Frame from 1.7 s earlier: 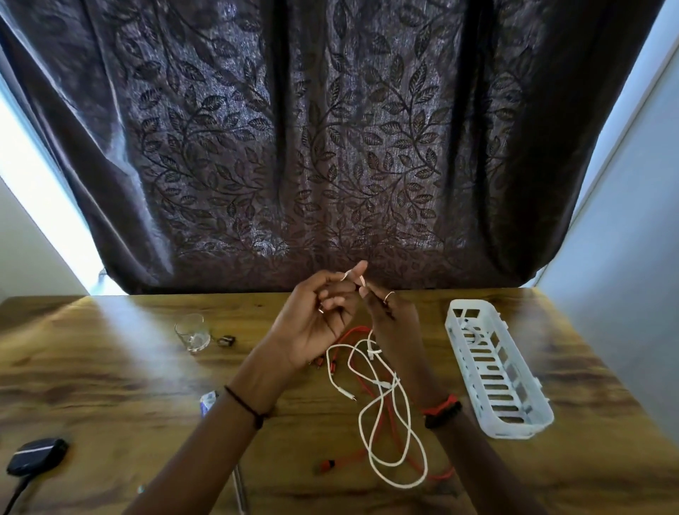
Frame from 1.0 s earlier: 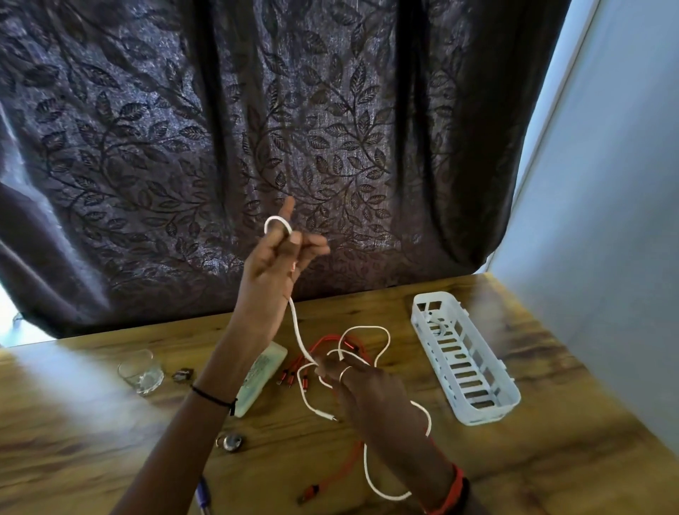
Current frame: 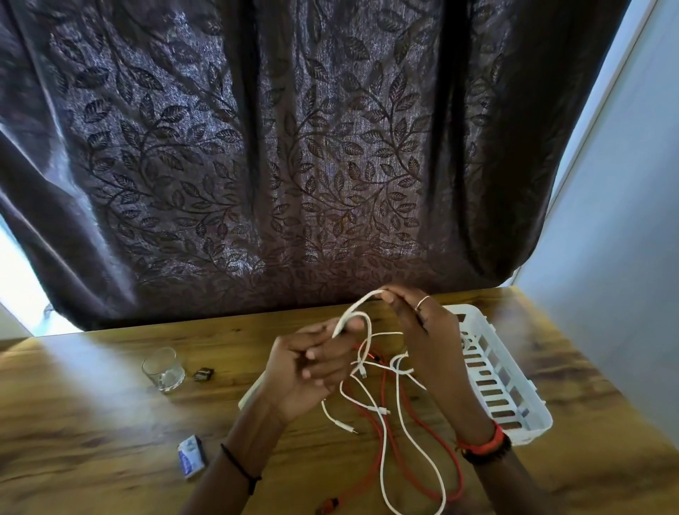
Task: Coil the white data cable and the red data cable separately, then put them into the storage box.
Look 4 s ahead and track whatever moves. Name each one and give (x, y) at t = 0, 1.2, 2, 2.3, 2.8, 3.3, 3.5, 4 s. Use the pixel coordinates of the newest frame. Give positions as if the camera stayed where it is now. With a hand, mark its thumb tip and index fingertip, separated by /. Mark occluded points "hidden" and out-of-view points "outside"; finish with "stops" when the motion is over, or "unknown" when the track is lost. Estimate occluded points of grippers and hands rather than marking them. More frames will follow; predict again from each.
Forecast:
white data cable: (363, 308) (351, 278) (378, 276) (364, 252) (345, 272) (348, 272) (378, 312) (369, 311)
left hand: (348, 328)/(374, 324) (358, 283)/(365, 276) (367, 266)/(395, 275) (344, 234)/(377, 222) (337, 232)/(348, 220) (365, 290)/(368, 303) (378, 310)/(400, 318) (354, 297)/(383, 286)
right hand: (387, 295)/(379, 284) (370, 343)/(368, 327) (393, 250)/(385, 236) (392, 256)/(382, 248) (374, 318)/(374, 320) (410, 297)/(398, 293) (417, 284)/(407, 279) (388, 301)/(379, 300)

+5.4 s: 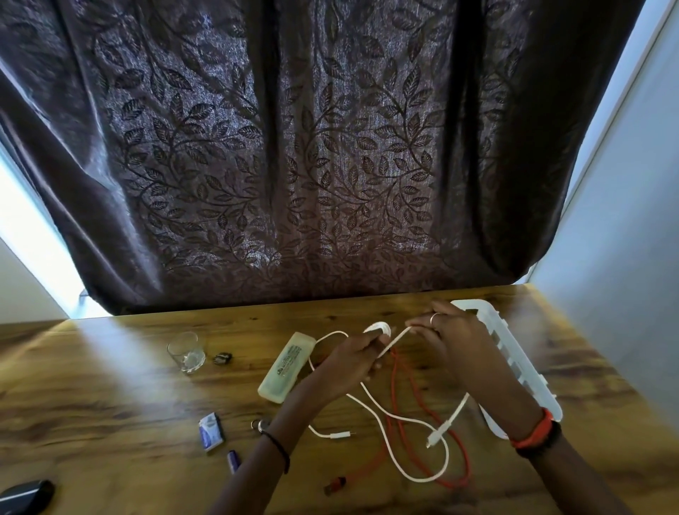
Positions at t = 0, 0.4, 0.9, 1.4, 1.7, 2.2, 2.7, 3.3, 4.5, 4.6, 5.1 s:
white data cable: (382, 334) (388, 342) (379, 340) (378, 362) (373, 366) (372, 358) (378, 343) (381, 340) (376, 343) (380, 346) (375, 354)
left hand: (384, 334)/(395, 350) (387, 339)/(404, 355) (364, 334)/(379, 340) (365, 350)/(378, 360) (365, 349)/(376, 359) (362, 339)/(378, 336) (366, 324)/(387, 322) (365, 327)/(379, 311) (368, 338)/(381, 335) (373, 345)/(384, 347) (369, 349)/(372, 355)
right hand: (411, 338)/(405, 328) (403, 328)/(397, 317) (381, 357)/(373, 315) (382, 353)/(379, 340) (381, 353)/(381, 339) (377, 349)/(386, 332) (384, 332)/(386, 313) (400, 332)/(385, 323) (386, 340)/(385, 353) (389, 340)/(386, 351) (382, 359)/(370, 360)

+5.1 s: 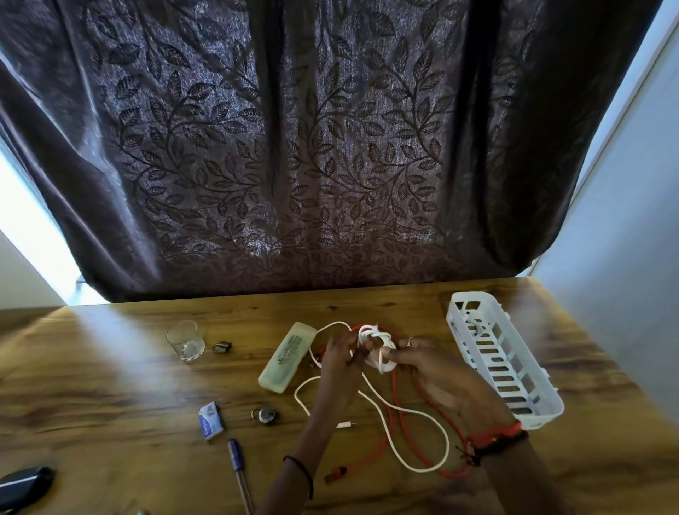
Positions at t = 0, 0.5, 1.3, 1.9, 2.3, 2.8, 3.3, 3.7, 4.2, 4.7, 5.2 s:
white data cable: (378, 346) (386, 335) (384, 334) (391, 334) (380, 336) (385, 340) (378, 342) (388, 381) (395, 370) (406, 363) (395, 350)
left hand: (371, 340)/(374, 347) (376, 333)/(375, 338) (374, 337)/(377, 341) (391, 341)/(400, 346) (379, 333)/(381, 338) (377, 340)/(385, 335) (367, 346)/(369, 339) (385, 370)/(385, 342) (379, 362)/(393, 335) (391, 344)/(399, 328) (373, 336)/(388, 319)
right hand: (385, 351)/(373, 352) (401, 341)/(411, 337) (413, 333)/(416, 338) (399, 327)/(400, 332) (393, 329)/(399, 326) (379, 355)/(373, 343) (397, 353)/(399, 343) (388, 363)/(376, 352) (399, 356)/(387, 352) (422, 335)/(411, 322) (394, 350)/(390, 321)

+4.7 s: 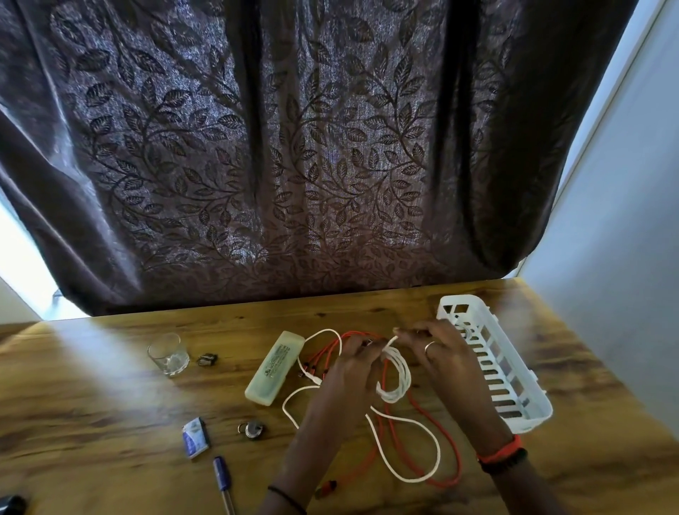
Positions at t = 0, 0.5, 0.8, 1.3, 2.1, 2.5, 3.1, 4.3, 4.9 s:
white data cable: (395, 372) (383, 360) (393, 352) (387, 348) (429, 355) (487, 330) (476, 337) stops
left hand: (379, 353)/(387, 335) (361, 345)/(376, 327) (368, 340)/(391, 314) (380, 341)/(378, 319) (398, 344)/(407, 351) (458, 360)/(448, 358) (485, 374)/(464, 364) (346, 398)/(362, 389) (367, 355)/(371, 346)
right hand: (410, 343)/(399, 329) (382, 359)/(377, 330) (391, 363)/(383, 327) (389, 348)/(387, 334) (449, 349)/(451, 341) (502, 316)/(489, 318) (472, 319)/(463, 324) (375, 389)/(377, 394) (384, 356)/(381, 357)

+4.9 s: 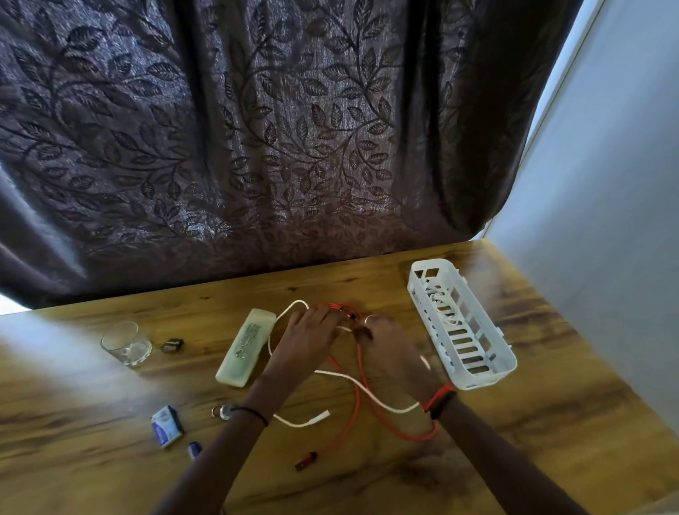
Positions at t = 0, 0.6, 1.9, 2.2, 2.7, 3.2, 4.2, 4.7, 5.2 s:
white data cable: (350, 378) (380, 241) (364, 321) (371, 319) (336, 259) (333, 264) (346, 231) (332, 181) (328, 177)
left hand: (340, 327)/(344, 317) (301, 256)/(317, 262) (322, 244)/(349, 249) (327, 245)/(358, 240) (266, 212)/(284, 190) (326, 214)/(338, 220) (317, 206)/(347, 189) (335, 171)/(331, 143) (339, 191)/(353, 193)
right hand: (358, 326)/(354, 327) (407, 257)/(403, 259) (345, 246)/(332, 237) (351, 242)/(342, 243) (348, 270)/(345, 266) (353, 265)/(347, 264) (352, 221)/(349, 209) (349, 264)/(349, 255) (362, 213)/(355, 212)

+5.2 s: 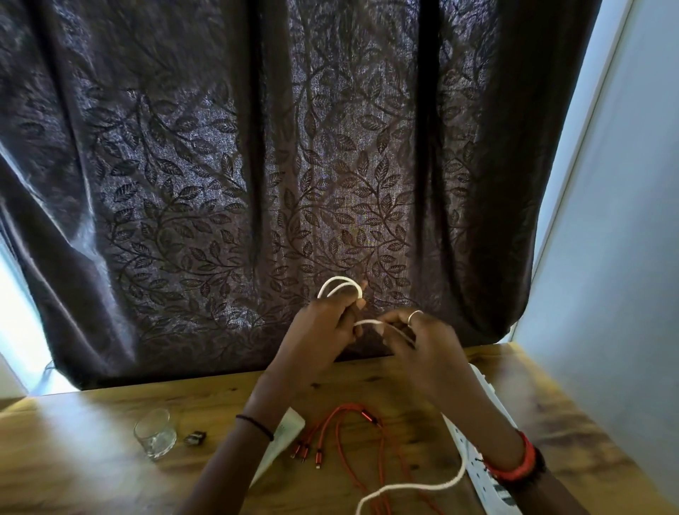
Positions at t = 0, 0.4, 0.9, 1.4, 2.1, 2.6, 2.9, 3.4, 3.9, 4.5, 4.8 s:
white data cable: (350, 295) (355, 310) (306, 277) (306, 278) (347, 312) (338, 314) (326, 311) (314, 309) (348, 335) (359, 352) (357, 361)
left hand: (360, 303)/(372, 305) (340, 293)/(349, 308) (290, 258)/(314, 239) (332, 281)/(338, 270) (341, 308)/(363, 321) (318, 295)/(349, 283) (315, 290)/(332, 275) (333, 321)/(338, 329) (351, 345)/(367, 351) (354, 348)/(375, 362) (354, 357)/(374, 371)
right hand: (379, 323)/(373, 322) (366, 292)/(353, 282) (340, 314)/(334, 305) (336, 344)/(326, 339) (369, 298)/(365, 286) (364, 307)/(359, 295) (340, 355)/(345, 351) (365, 359)/(352, 353) (386, 318)/(376, 310) (375, 344)/(364, 320) (362, 368)/(361, 335)

